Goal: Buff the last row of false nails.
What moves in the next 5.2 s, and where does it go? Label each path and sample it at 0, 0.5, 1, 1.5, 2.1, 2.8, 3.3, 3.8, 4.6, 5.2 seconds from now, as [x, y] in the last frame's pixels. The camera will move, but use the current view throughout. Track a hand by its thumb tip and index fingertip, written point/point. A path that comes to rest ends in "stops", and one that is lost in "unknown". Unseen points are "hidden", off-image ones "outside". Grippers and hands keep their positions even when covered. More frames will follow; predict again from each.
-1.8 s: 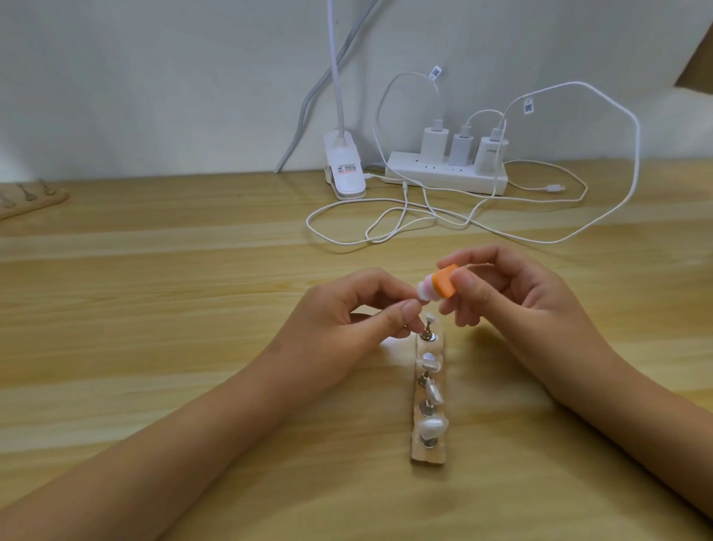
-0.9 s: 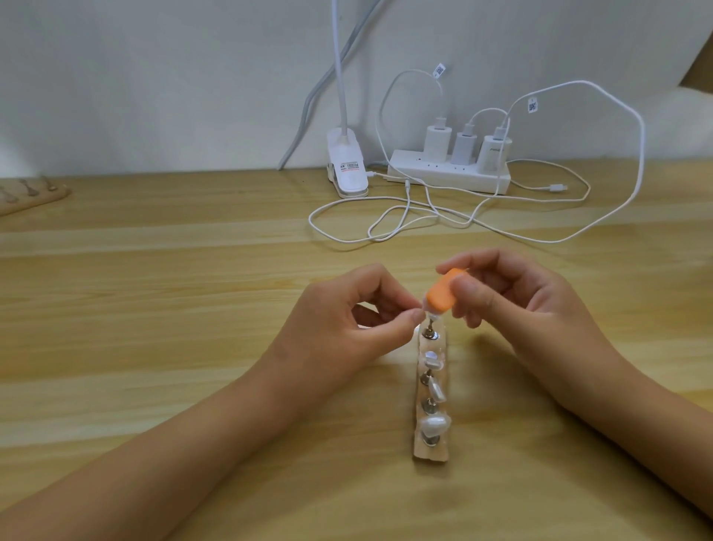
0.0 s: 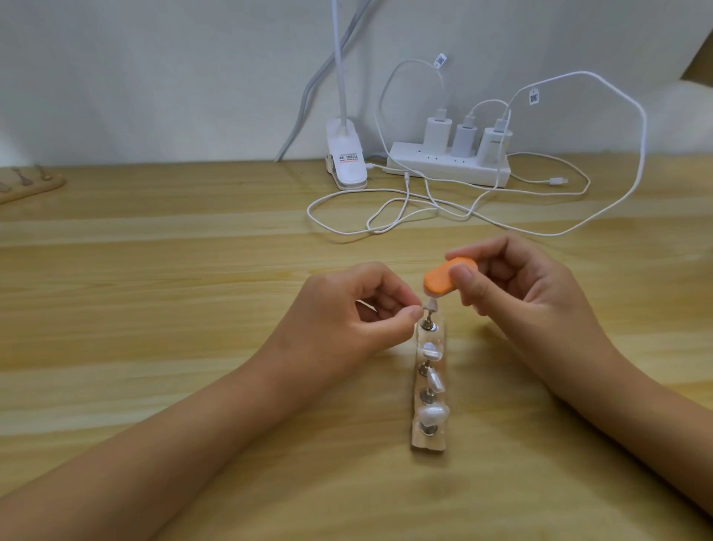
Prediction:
orange and pink nail buffer: [448, 277] [453, 261] [453, 254] [435, 270] [441, 265] [440, 270] [439, 272] [447, 272] [453, 274] [462, 255]
small false nail on metal stand: [429, 306] [428, 287] [427, 289] [417, 283] [424, 281] [423, 282] [423, 284] [424, 292] [432, 299] [412, 269]
left hand: [418, 314]/[418, 311] [418, 299]/[423, 294] [424, 301]/[417, 302] [416, 297]/[411, 299] [422, 294]/[426, 288] [424, 296]/[419, 294] [424, 298]/[418, 295] [420, 303]/[419, 298] [423, 311]/[426, 306] [412, 284]/[414, 281]
right hand: [457, 274]/[447, 261] [473, 254]/[456, 250] [469, 249]/[459, 242] [442, 264]/[435, 257] [458, 294]/[468, 278] [433, 286]/[435, 255] [437, 287]/[435, 255] [448, 292]/[425, 256] [449, 288]/[431, 260] [446, 267]/[459, 246]

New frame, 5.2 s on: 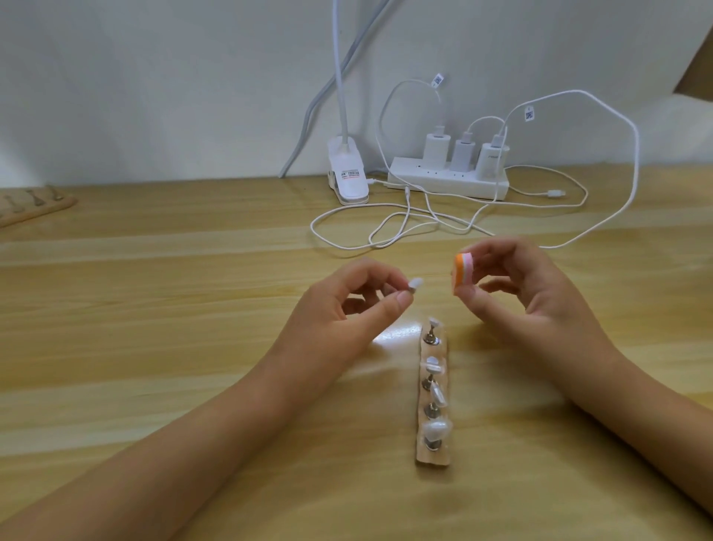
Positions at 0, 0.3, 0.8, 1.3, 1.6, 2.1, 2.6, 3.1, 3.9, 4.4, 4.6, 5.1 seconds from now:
orange and pink nail buffer: [462, 271] [476, 258] [471, 262] [468, 264] [458, 271] [434, 293] [429, 295] [459, 274] [432, 294] [427, 301] [432, 293] [434, 292]
small false nail on metal stand: [413, 286] [432, 321] [444, 350] stops
small false nail on metal stand: [431, 373] [431, 373] [431, 373] [426, 323] [425, 304] [424, 302] [419, 304] [425, 304] [421, 304] [413, 309] [417, 301] [418, 301]
left hand: [414, 300]/[416, 297] [433, 333]/[436, 325] [418, 352]/[431, 350] [440, 347]/[433, 340] [422, 318]/[428, 309] [423, 315]/[421, 316] [418, 315]/[419, 314] [424, 314]/[432, 313] [420, 315]/[420, 314] [420, 310]/[422, 311] [415, 309]/[417, 310] [415, 311]/[417, 309]
right hand: [447, 283]/[459, 262] [478, 273]/[476, 242] [478, 272]/[469, 244] [482, 276]/[452, 239] [479, 288]/[454, 250] [440, 298]/[422, 274] [433, 301]/[417, 273] [463, 292]/[478, 254] [433, 307]/[423, 265] [433, 311]/[417, 278] [432, 308]/[420, 274] [433, 308]/[421, 272]

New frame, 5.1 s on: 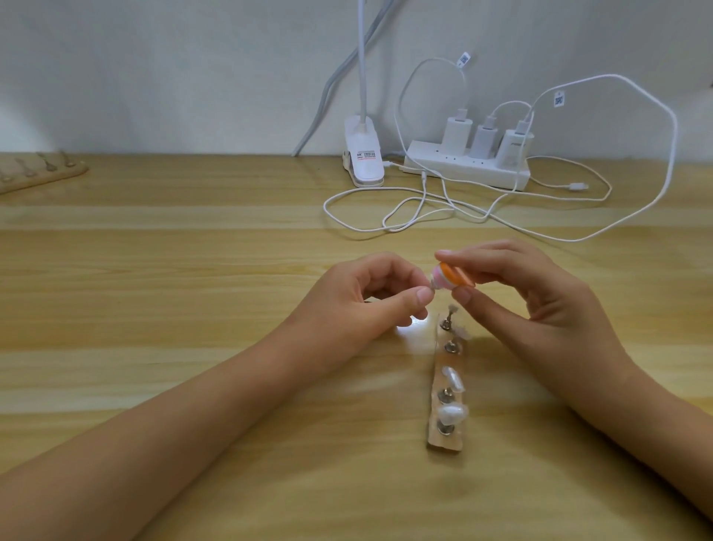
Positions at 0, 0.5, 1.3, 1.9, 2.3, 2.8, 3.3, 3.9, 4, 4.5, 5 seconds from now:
right hand: [449, 294]/[439, 255] [447, 295]/[446, 260] [451, 291]/[444, 246] [460, 289]/[445, 250] [463, 287]/[443, 246] [462, 286]/[457, 250] [461, 286]/[467, 239] [465, 285]/[460, 242] [471, 280]/[463, 237] [459, 286]/[454, 245] [456, 288]/[449, 252]

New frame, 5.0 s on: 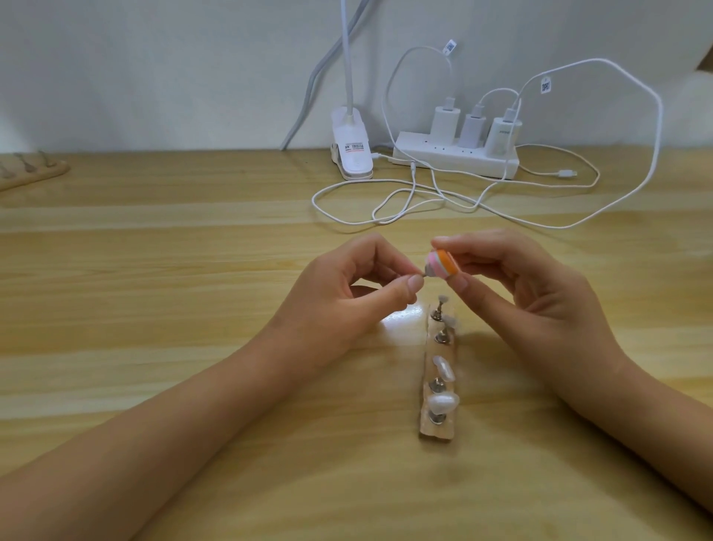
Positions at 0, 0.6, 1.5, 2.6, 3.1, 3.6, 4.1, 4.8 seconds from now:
orange and pink nail buffer: [441, 264] [440, 266] [442, 265] [466, 245] [470, 254] [458, 270] [462, 268] [447, 285]
small false nail on metal stand: [429, 271] [427, 269] [431, 276] [426, 264] [425, 270] [431, 283] [439, 289] [430, 293]
left hand: [421, 285]/[415, 284] [421, 283]/[416, 282] [423, 290]/[415, 290] [430, 285]/[427, 274] [432, 289]/[425, 282] [426, 298]/[427, 301] [444, 301]/[440, 297] [433, 299]/[439, 297]
right hand: [444, 278]/[436, 241] [439, 275]/[443, 242] [447, 276]/[445, 238] [463, 267]/[474, 220] [489, 245]/[461, 222] [477, 247]/[452, 247] [477, 253]/[443, 245] [470, 264]/[440, 259]

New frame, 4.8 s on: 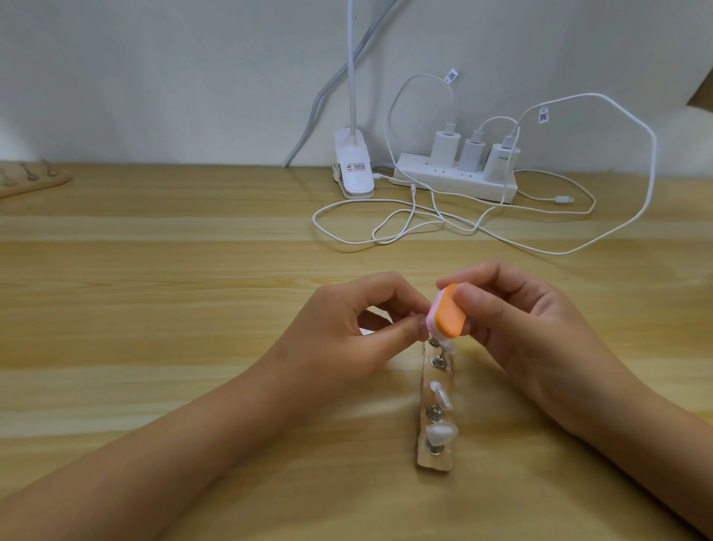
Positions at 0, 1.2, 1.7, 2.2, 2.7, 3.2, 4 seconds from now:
orange and pink nail buffer: [448, 312] [454, 301] [455, 304] [459, 307] [461, 304] [461, 299] [470, 291]
small false nail on metal stand: [430, 319] [442, 317] [444, 322] [448, 329] [445, 322] [436, 307] [433, 302]
left hand: [433, 324]/[439, 324] [433, 324]/[429, 319] [432, 329]/[429, 323] [437, 328]/[430, 321] [435, 329]/[430, 321] [432, 320]/[425, 315] [430, 315]/[428, 314]
right hand: [471, 294]/[440, 284] [456, 283]/[440, 287] [460, 291]/[441, 292] [465, 293]/[445, 298] [474, 285]/[453, 290] [472, 289]/[462, 295] [485, 273]/[471, 268]

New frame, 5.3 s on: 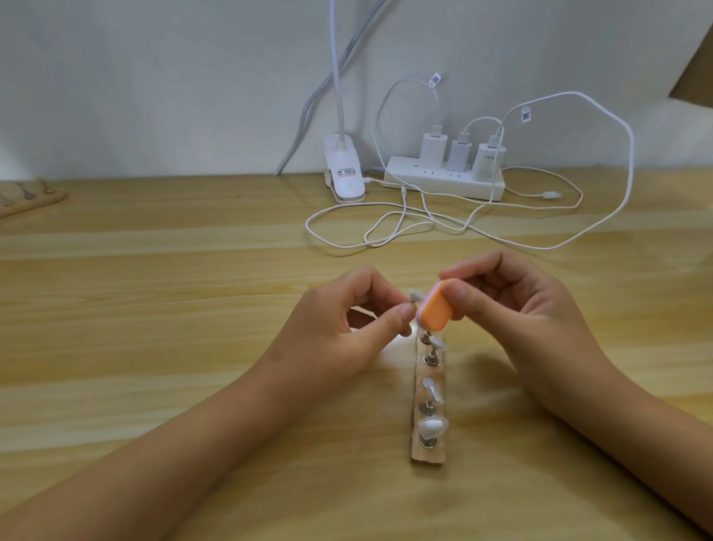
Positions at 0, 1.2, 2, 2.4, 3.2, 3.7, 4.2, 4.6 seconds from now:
orange and pink nail buffer: [436, 307] [444, 300] [457, 307] [449, 312] [472, 246] [458, 244] [466, 250] [456, 256]
small false nail on metal stand: [416, 298] [430, 314] [435, 319] [429, 316] [430, 354] [441, 366] stops
long false nail on metal stand: [431, 396] [431, 396] [431, 396] [431, 396] [431, 396] [431, 396] [446, 389] [445, 371]
wooden nail holder strip: [429, 397] [429, 397] [429, 397] [429, 397] [429, 397] [429, 397] [441, 389] [441, 374]
left hand: [416, 312]/[406, 315] [419, 322]/[412, 322] [426, 321]/[430, 314] [426, 322]/[417, 318] [435, 365]/[428, 357] [429, 384]/[427, 378] [444, 400]/[444, 394] [451, 382]/[451, 379]
right hand: [456, 292]/[446, 278] [455, 288]/[443, 280] [452, 279]/[454, 283] [444, 289]/[441, 290] [490, 255]/[479, 231] [476, 256]/[445, 244] [482, 255]/[442, 253] [476, 265]/[436, 263]

